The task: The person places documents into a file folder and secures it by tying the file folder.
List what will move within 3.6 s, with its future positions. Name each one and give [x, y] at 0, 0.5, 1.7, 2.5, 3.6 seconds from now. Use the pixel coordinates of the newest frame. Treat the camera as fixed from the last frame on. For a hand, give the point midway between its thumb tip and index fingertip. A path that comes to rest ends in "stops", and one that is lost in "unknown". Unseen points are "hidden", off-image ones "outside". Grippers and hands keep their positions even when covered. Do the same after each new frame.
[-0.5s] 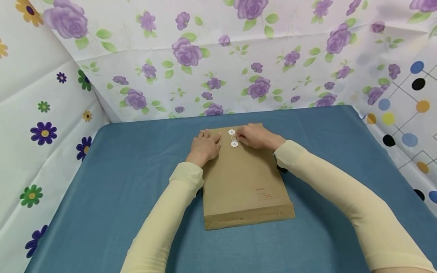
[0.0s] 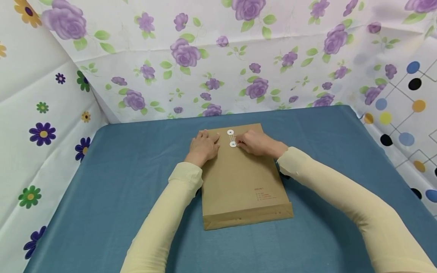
right hand: [237, 145] [237, 149] [234, 152] [233, 153] [231, 158]

